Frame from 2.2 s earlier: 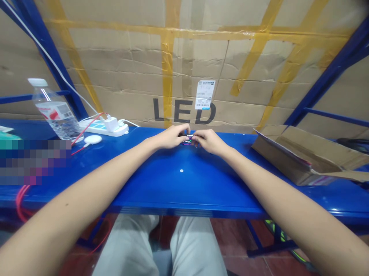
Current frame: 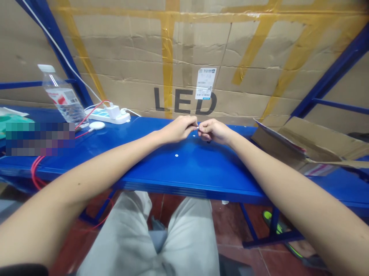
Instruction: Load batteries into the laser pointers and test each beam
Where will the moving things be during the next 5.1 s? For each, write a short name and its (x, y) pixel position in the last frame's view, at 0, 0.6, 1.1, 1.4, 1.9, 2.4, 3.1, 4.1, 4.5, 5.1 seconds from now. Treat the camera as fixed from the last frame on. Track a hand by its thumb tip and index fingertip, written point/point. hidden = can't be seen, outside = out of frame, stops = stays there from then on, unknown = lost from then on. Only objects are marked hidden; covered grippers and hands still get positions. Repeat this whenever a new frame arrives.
dark laser pointer: (197, 127) (185, 126) (185, 127) (189, 131) (192, 132) (189, 131) (190, 130) (191, 128) (191, 126) (188, 130)
left hand: (196, 127)/(195, 131) (186, 127)/(186, 125) (187, 128)/(187, 128) (189, 131)/(190, 130) (191, 132)/(193, 131) (187, 134)/(187, 135) (186, 132)/(187, 133) (186, 129)/(186, 130) (191, 124)/(189, 122) (182, 102)/(191, 112)
right hand: (197, 131)/(200, 134) (206, 137)/(212, 136) (198, 134)/(200, 134) (196, 134)/(199, 133) (197, 132)/(198, 134) (195, 136)/(192, 139) (195, 136)/(191, 137) (197, 130)/(194, 129) (194, 127)/(192, 132) (189, 130)/(195, 135)

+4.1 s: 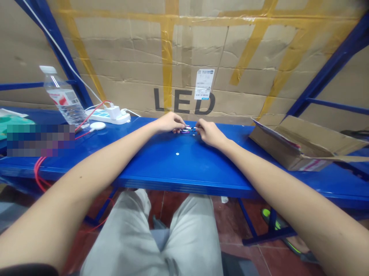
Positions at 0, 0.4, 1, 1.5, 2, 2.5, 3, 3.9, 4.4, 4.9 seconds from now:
left hand: (186, 129)/(186, 129) (191, 123)/(189, 122) (183, 102)/(191, 112) (174, 100)/(192, 113) (175, 101)/(193, 115) (174, 101)/(192, 115) (174, 101)/(192, 116) (175, 102)/(193, 116) (174, 101)/(193, 116) (192, 125)/(191, 125)
right hand: (197, 130)/(194, 129) (194, 127)/(192, 131) (189, 129)/(195, 134) (190, 129)/(195, 135) (189, 129)/(195, 136) (190, 128)/(195, 135) stops

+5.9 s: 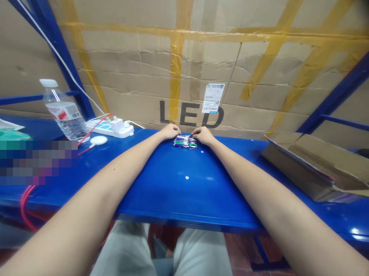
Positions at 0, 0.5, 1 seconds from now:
left hand: (178, 133)/(181, 135) (166, 130)/(169, 133) (167, 133)/(167, 134)
right hand: (194, 136)/(191, 136) (208, 137)/(202, 137) (207, 140)/(202, 138)

